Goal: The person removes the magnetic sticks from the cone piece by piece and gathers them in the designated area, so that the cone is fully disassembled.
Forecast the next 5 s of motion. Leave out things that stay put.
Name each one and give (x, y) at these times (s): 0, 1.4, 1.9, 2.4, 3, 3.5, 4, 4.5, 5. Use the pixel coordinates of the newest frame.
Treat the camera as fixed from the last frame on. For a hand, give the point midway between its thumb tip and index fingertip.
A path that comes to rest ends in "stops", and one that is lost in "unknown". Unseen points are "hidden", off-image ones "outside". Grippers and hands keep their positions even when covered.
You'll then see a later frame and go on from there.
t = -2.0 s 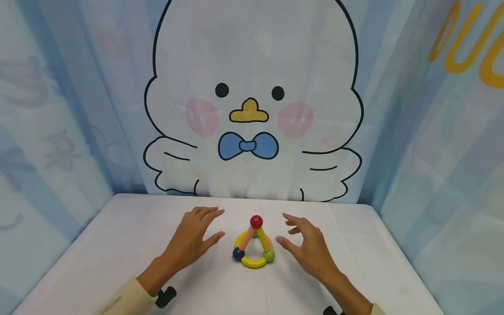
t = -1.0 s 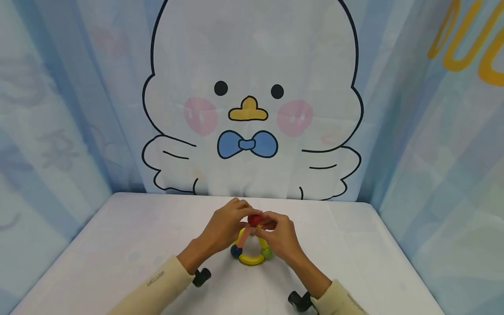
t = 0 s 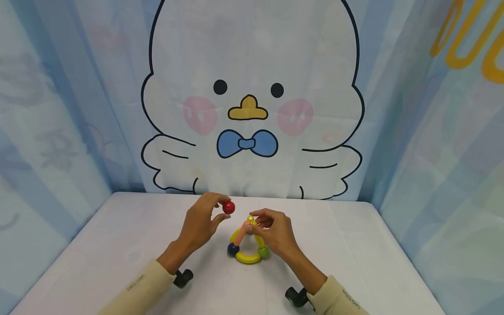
red magnetic ball: (228, 207) (190, 211) stops
straight peach magnetic stick: (240, 235) (242, 236) (242, 236) (241, 237) (241, 238) (241, 237) (240, 237) (234, 236) (227, 240)
left hand: (231, 208) (194, 212) (193, 212) (208, 207) (248, 224) (248, 223) (245, 223) (233, 222) (217, 230)

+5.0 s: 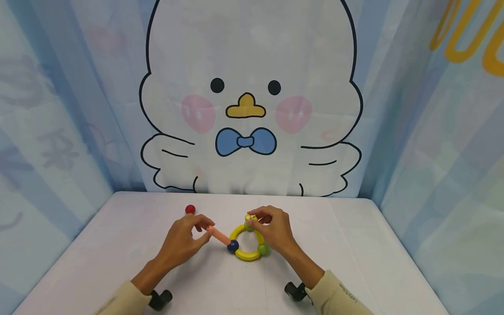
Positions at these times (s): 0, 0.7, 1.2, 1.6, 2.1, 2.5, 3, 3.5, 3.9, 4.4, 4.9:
straight peach magnetic stick: (219, 235) (216, 247) (207, 248) stops
straight yellow magnetic stick: (248, 219) (247, 219) (247, 219) (247, 219) (248, 219) (248, 226) (249, 238) stops
straight yellow magnetic stick: (259, 234) (260, 235) (260, 235) (259, 234) (259, 233) (258, 235) (258, 234) (260, 234) (264, 235) (276, 238) (283, 248)
left hand: (216, 228) (204, 247) (213, 242) (238, 220) (249, 217) (248, 226) (251, 245) stops
right hand: (250, 217) (249, 217) (249, 217) (249, 217) (250, 217) (251, 219) (253, 219) (255, 220) (264, 224) (284, 231) (294, 246)

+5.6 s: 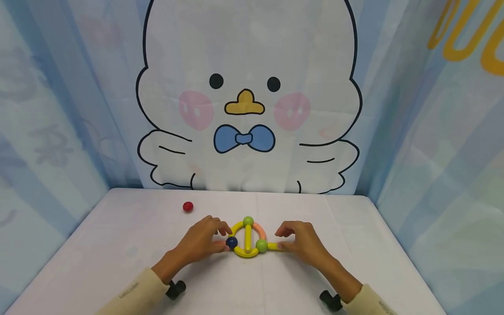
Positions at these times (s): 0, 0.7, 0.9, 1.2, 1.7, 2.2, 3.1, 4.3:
straight peach magnetic stick: (214, 247) (219, 247) (219, 247) (219, 248) (203, 237) (189, 228) stops
left hand: (232, 240) (224, 246) (222, 247) (221, 247) (205, 237) (193, 228) (200, 227) (253, 242)
right hand: (278, 239) (236, 241) (232, 242) (232, 243) (231, 243) (232, 243) (233, 237) (249, 216)

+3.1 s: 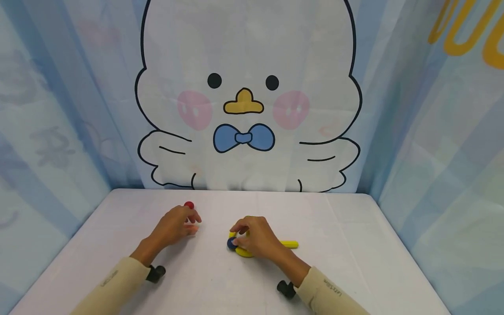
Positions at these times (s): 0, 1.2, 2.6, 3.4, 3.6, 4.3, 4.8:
straight yellow magnetic stick: hidden (250, 236) (236, 229) (238, 229) (234, 227) (230, 230) (208, 237)
left hand: (201, 227) (253, 241) (232, 233) (240, 233) (236, 230) (228, 233) (208, 238)
right hand: (234, 236) (250, 216) stops

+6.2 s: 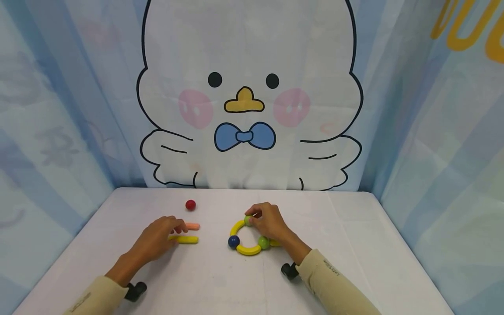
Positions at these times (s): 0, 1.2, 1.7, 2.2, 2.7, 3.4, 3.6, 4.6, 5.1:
straight yellow magnetic stick: (276, 243) (276, 243) (280, 242) (280, 244) (284, 246) (317, 237) (322, 238) (327, 239) (327, 239)
left hand: (186, 238) (242, 241) (266, 241) (268, 242) (268, 241) (268, 241) (269, 241) (245, 239) (244, 240)
right hand: (248, 217) (267, 228) (276, 242) (276, 244) (282, 246) (312, 238) (317, 238) (278, 237) (255, 245)

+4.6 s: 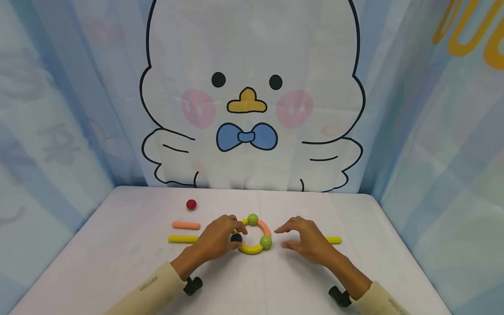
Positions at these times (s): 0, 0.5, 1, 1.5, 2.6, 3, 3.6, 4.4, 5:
dark blue magnetic ball: (236, 238) (237, 239) (238, 239) (237, 238) (232, 237) (226, 231) (223, 225) stops
green magnetic ball: (266, 242) (266, 242) hidden hidden (267, 236) (271, 232) stops
curved yellow magnetic stick: (250, 249) (250, 249) (251, 249) (254, 251) (262, 253) (273, 254) (281, 253) (282, 249) (282, 248)
left hand: (246, 240) (245, 241) (246, 242) (245, 240) (240, 239) (233, 234) (230, 228) (257, 228) (278, 232)
right hand: (279, 238) (255, 246) (251, 249) (253, 250) (264, 237) (268, 234) (269, 233) (280, 236) (279, 242)

